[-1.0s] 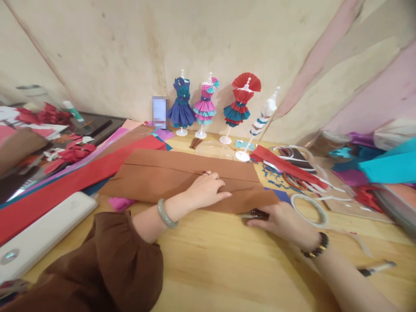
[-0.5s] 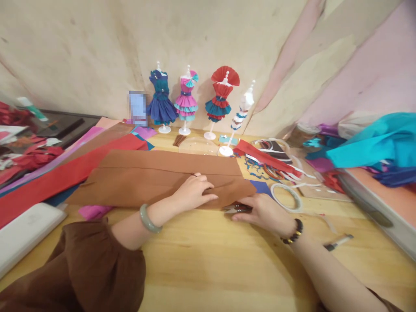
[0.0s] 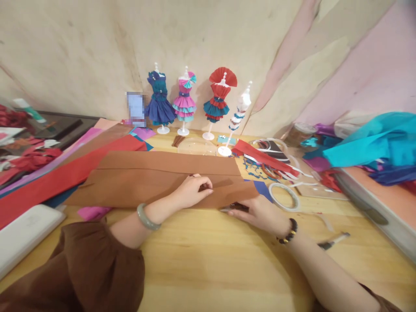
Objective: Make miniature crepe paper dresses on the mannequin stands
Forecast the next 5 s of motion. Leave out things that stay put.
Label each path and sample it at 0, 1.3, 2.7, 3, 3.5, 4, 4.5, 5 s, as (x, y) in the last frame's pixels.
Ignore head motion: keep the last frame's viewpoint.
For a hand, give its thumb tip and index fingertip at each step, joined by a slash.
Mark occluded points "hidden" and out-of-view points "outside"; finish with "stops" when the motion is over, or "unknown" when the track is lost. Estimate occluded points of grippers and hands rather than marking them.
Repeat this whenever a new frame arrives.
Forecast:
small dark thread snips: (235, 208) (227, 210) (222, 209) (222, 209) (220, 209) (218, 209) stops
right hand: (230, 212)/(226, 204) (224, 212)/(222, 212) (219, 212)/(218, 210) (218, 212)/(218, 211) (216, 212)/(216, 210) stops

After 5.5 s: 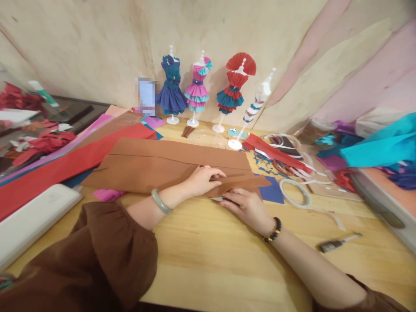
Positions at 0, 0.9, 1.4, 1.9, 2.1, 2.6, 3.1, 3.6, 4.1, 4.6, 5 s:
small dark thread snips: (224, 199) (223, 199) (225, 204) (237, 199) (239, 200) (245, 194) (238, 198) (235, 198) stops
left hand: (220, 184)/(225, 178) (220, 184)/(225, 177) (222, 182)/(226, 175) (215, 182)/(212, 172) (215, 185)/(212, 179) (216, 182)/(212, 180) (215, 184)/(214, 180) (215, 190)/(220, 174) (220, 196)/(222, 175) stops
right hand: (222, 202)/(220, 200) (222, 202)/(219, 199) (220, 209)/(221, 199) (232, 206)/(232, 197) (236, 206)/(233, 196) (240, 198)/(240, 194) (232, 202)/(236, 196) (231, 202)/(233, 198) stops

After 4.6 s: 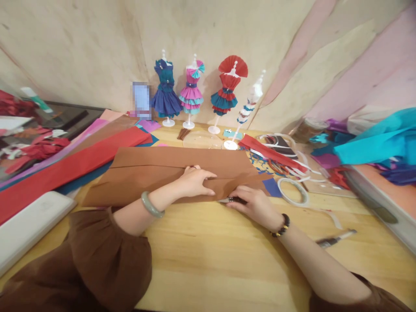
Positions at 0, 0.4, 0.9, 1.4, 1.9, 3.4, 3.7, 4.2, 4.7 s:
small dark thread snips: (233, 200) (231, 201) (230, 201) (229, 202) (228, 202) (224, 202) (225, 201) (229, 204) (238, 200)
right hand: (227, 204)/(229, 201) (226, 205)/(228, 201) (225, 204)/(227, 202) (224, 204)/(225, 201) (223, 205)/(224, 201) (219, 206)/(221, 201) (219, 204)/(221, 202) (223, 213)/(225, 201) (231, 206)/(231, 195)

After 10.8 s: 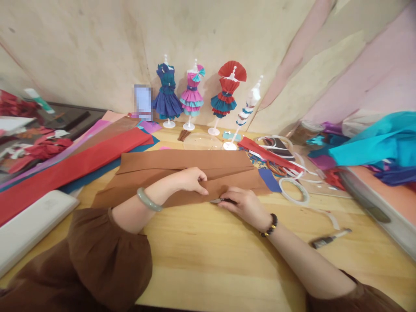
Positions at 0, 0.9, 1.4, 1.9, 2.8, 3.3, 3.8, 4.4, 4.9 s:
right hand: (219, 204)/(220, 202) (218, 205)/(219, 203) (216, 206)/(218, 203) (217, 208)/(217, 203) (212, 207)/(217, 201) stops

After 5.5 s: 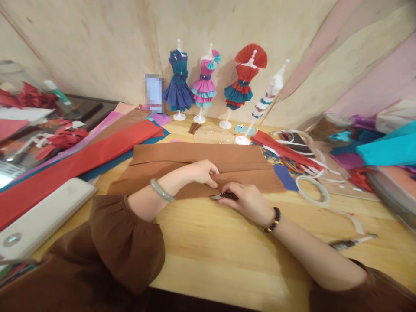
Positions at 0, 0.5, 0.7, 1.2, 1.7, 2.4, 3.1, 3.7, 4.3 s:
small dark thread snips: (225, 197) (225, 196) (223, 196) (221, 197) (220, 197) (220, 197) (217, 197) stops
right hand: (218, 200)/(222, 195) (219, 200)/(222, 195) (216, 201)/(220, 195) (214, 200)/(219, 195) (213, 202)/(217, 195) (212, 201)/(216, 196) (210, 202)/(214, 196) stops

